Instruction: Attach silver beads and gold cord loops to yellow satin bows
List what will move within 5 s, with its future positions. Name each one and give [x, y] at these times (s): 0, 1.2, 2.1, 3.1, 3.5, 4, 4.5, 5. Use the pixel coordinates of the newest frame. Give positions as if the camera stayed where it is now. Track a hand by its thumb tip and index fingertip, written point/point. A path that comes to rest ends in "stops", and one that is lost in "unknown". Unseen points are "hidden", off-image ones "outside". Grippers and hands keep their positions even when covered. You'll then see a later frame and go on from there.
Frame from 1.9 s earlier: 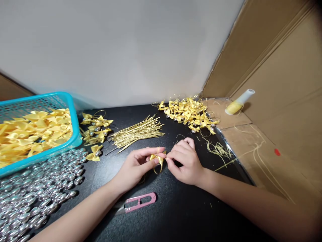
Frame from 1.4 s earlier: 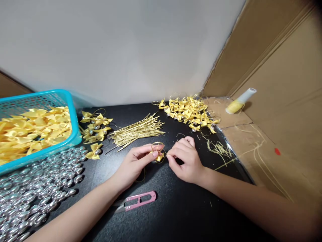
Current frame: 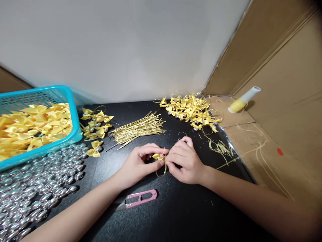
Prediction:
yellow satin bow with gold cord loop: [159, 157] [157, 156] [158, 160] [162, 161] [163, 164] [161, 168] stops
left hand: [165, 162]/[170, 154] [162, 157]/[168, 149] [163, 159]/[166, 162] [162, 155]/[162, 165] [163, 155]/[164, 168] [162, 157]/[161, 172] stops
right hand: [168, 160]/[168, 165] [171, 155]/[171, 160] [164, 158]/[166, 157] [166, 153]/[170, 157] [166, 155]/[170, 158] [166, 155]/[169, 158] [168, 156]/[170, 157] [165, 161]/[168, 162]

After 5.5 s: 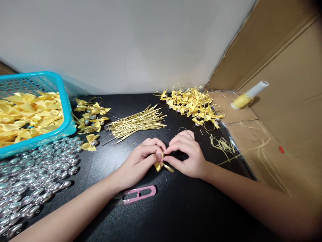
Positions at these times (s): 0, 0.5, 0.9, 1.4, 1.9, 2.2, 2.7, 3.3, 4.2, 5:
yellow satin bow with gold cord loop: [160, 164] [159, 165] [160, 165] [161, 163] [161, 157] stops
left hand: [162, 153]/[160, 168] [163, 153]/[159, 169] [162, 154]/[159, 169] [163, 152]/[161, 167] [160, 152]/[161, 153] [163, 158]/[164, 159] [157, 158]/[160, 160] [158, 160]/[161, 157] [157, 161]/[156, 168] [157, 165]/[158, 155]

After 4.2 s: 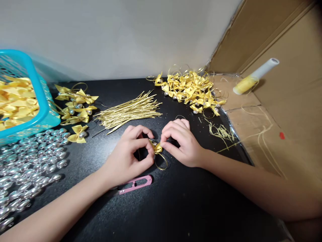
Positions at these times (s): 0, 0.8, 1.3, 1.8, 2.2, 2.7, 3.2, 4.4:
left hand: [152, 151]/[151, 158] [152, 156]/[152, 145] [153, 153]/[152, 150] [152, 151]/[154, 154] [151, 152]/[156, 153] [151, 150]/[153, 153] [151, 150]/[154, 153] [151, 146]/[154, 150]
right hand: [160, 142]/[164, 145] [160, 142]/[164, 145] [160, 141]/[164, 144] [160, 141]/[164, 144] [161, 140]/[164, 144] [161, 141]/[164, 144] [161, 140]/[164, 143] [157, 150]/[160, 152]

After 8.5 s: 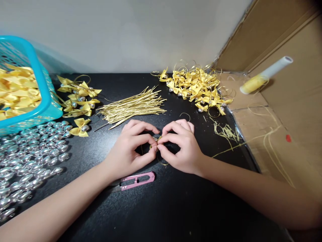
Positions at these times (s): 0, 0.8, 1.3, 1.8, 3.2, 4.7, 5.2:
right hand: [161, 144]/[160, 148] [162, 142]/[163, 148] [163, 142]/[164, 146] [163, 142]/[164, 148] [165, 140]/[166, 145] [164, 140]/[164, 144] [163, 142]/[163, 147]

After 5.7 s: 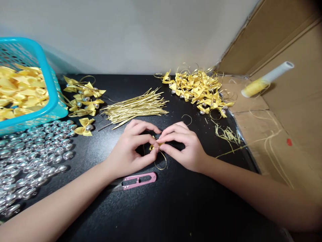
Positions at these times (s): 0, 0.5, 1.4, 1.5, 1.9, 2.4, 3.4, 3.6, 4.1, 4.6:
yellow satin bow with gold cord loop: [157, 146] [156, 145] [156, 146] [156, 146] [159, 149] [158, 151] [157, 153] [159, 146] [160, 133] [162, 135]
left hand: [157, 145]/[158, 150] [157, 145]/[158, 150] [156, 147]/[155, 154] [156, 148]/[154, 155] [157, 147]/[158, 151] [158, 147]/[159, 153] [159, 149]/[159, 154] [159, 145]/[159, 149] [157, 139]/[156, 128] [157, 137]/[156, 143]
right hand: [160, 146]/[158, 145] [159, 148]/[163, 151] [163, 146]/[169, 160] [164, 146]/[171, 160] [167, 143]/[174, 156] [166, 145]/[165, 149] [162, 147]/[161, 151] [169, 142]/[166, 138] [165, 138]/[168, 138] [167, 138]/[171, 133]

